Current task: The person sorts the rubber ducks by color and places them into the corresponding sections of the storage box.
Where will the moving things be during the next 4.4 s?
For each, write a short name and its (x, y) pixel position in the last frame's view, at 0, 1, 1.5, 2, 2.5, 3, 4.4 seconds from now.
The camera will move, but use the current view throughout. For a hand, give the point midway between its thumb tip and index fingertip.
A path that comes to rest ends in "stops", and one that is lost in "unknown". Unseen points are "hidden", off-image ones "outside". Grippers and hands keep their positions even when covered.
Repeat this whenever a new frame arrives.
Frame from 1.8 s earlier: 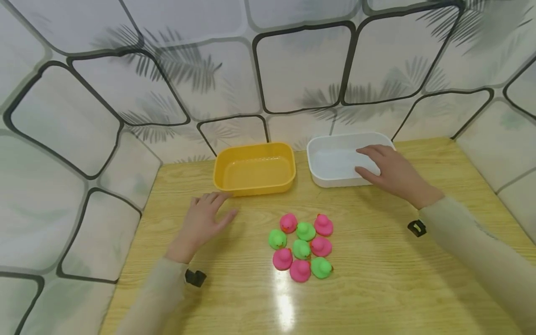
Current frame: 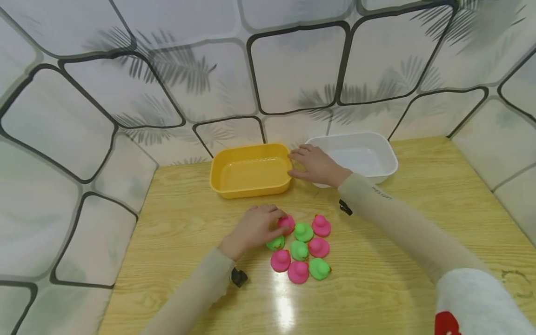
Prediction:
pink rubber duck: (287, 224) (279, 216) (265, 192) (251, 172) (239, 167) (238, 173) (239, 171)
left hand: (287, 225) (278, 214) (262, 192) (249, 172) (238, 166) (236, 167) (268, 226)

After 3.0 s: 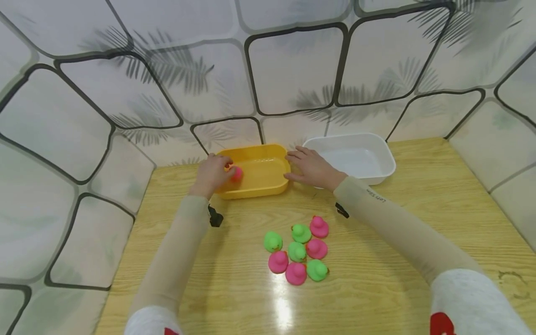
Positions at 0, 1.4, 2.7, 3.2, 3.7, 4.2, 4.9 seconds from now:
pink rubber duck: (278, 262) (278, 262) (278, 262) (279, 265) (271, 259) (257, 225) (248, 188)
left hand: (234, 168) (266, 227) (282, 263) (281, 262) (270, 254) (257, 223) (247, 185)

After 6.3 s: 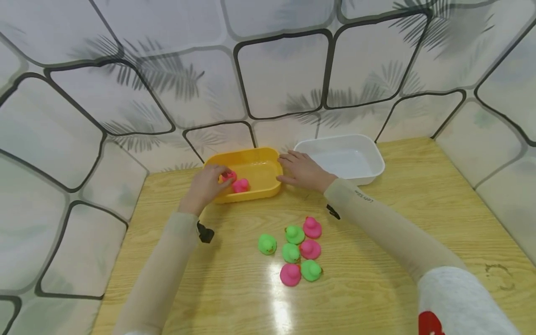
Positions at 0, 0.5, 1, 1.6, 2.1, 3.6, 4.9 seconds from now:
pink rubber duck: (290, 274) (290, 274) (290, 274) (290, 274) (290, 274) (291, 276) (263, 197)
left hand: (234, 180) (240, 192) (255, 209) (274, 238) (290, 264) (292, 275) (263, 195)

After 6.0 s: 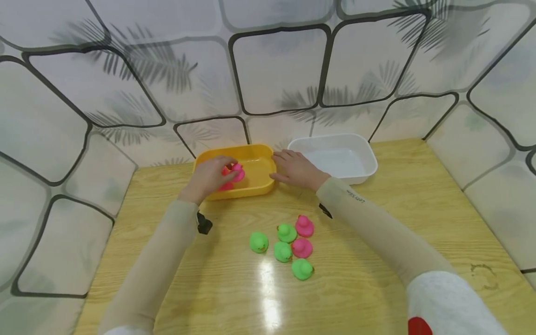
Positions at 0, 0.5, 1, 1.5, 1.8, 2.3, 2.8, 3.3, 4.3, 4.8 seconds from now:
pink rubber duck: (238, 172) (255, 182) stops
pink rubber duck: (301, 248) (301, 248) (301, 248) (301, 248) (301, 248) (301, 248) (304, 249) (306, 248) (265, 191) (242, 170)
left hand: (238, 170) (236, 174) (255, 195) (291, 229) (302, 240) (306, 247) (303, 249) (305, 246) (262, 190) (241, 171)

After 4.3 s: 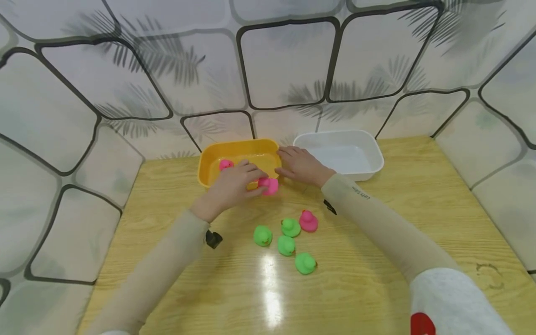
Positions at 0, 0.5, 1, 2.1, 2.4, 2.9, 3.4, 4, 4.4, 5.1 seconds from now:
pink rubber duck: (270, 186) (248, 165) (238, 166) stops
pink rubber duck: (308, 221) (308, 221) (308, 221) (308, 221) (308, 221) (308, 221) (308, 221) (309, 224) (307, 225) (292, 215)
left hand: (267, 185) (247, 166) (238, 164) (263, 185) (273, 194) (298, 213) (309, 219) (308, 218) (306, 219) (291, 210)

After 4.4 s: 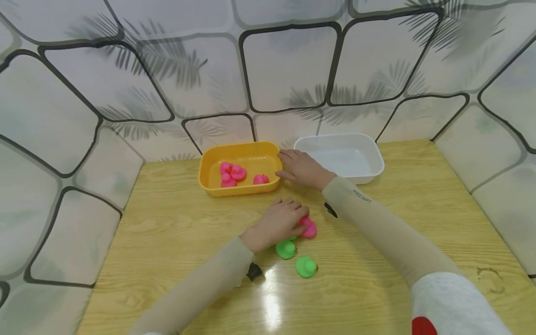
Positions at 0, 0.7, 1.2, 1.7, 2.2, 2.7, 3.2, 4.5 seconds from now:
pink rubber duck: (308, 228) (293, 218) (273, 194) (256, 172) (253, 159) (250, 163) (246, 160) (246, 160)
left hand: (307, 222) (292, 213) (272, 190) (256, 168) (253, 156) (252, 158) (253, 163) (268, 167)
right hand: (277, 164) (277, 164) (278, 164) (277, 165) (278, 165) (277, 165) (277, 164) (263, 243)

